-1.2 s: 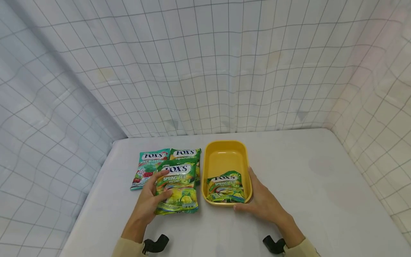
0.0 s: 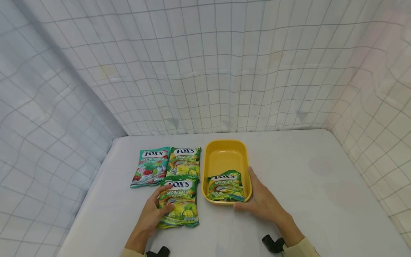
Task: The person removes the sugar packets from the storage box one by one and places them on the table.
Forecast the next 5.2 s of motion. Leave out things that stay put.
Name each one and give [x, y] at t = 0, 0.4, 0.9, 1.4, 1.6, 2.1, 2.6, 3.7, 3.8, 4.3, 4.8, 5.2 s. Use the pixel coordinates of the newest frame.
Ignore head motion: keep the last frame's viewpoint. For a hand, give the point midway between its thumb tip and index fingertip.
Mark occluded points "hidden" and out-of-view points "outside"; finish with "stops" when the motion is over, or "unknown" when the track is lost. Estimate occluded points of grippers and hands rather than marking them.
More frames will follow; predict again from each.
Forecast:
left hand: [167, 194] [168, 194] [167, 193] [161, 191] [157, 189] [156, 180] [163, 172] [183, 158] [186, 156] [196, 152] [207, 154] [209, 160]

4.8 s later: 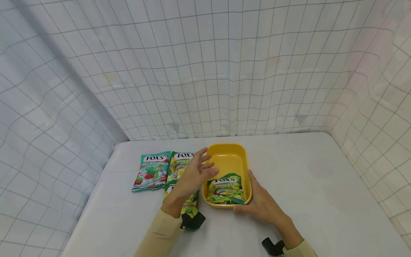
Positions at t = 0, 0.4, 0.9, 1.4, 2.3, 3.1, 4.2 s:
green Fox's Spring Tea candy packet: [225, 190] [225, 190] [225, 190] [227, 190] [230, 188] [232, 184] [235, 181]
left hand: [206, 157] [209, 164] [211, 170] [215, 173] [216, 174] [216, 174] [221, 174]

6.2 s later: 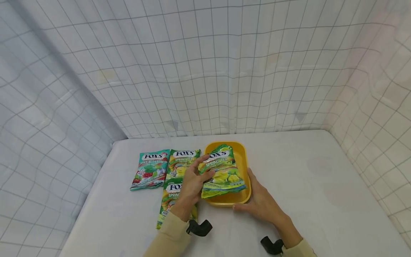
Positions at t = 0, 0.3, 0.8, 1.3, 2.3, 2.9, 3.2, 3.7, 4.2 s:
green Fox's Spring Tea candy packet: [221, 172] [217, 173] [211, 175] [200, 178] [170, 192] [152, 197] [145, 203] [138, 208] [133, 211]
left hand: [206, 163] [202, 164] [197, 167] [187, 171] [158, 179] [143, 184] [136, 188] [128, 192] [124, 196]

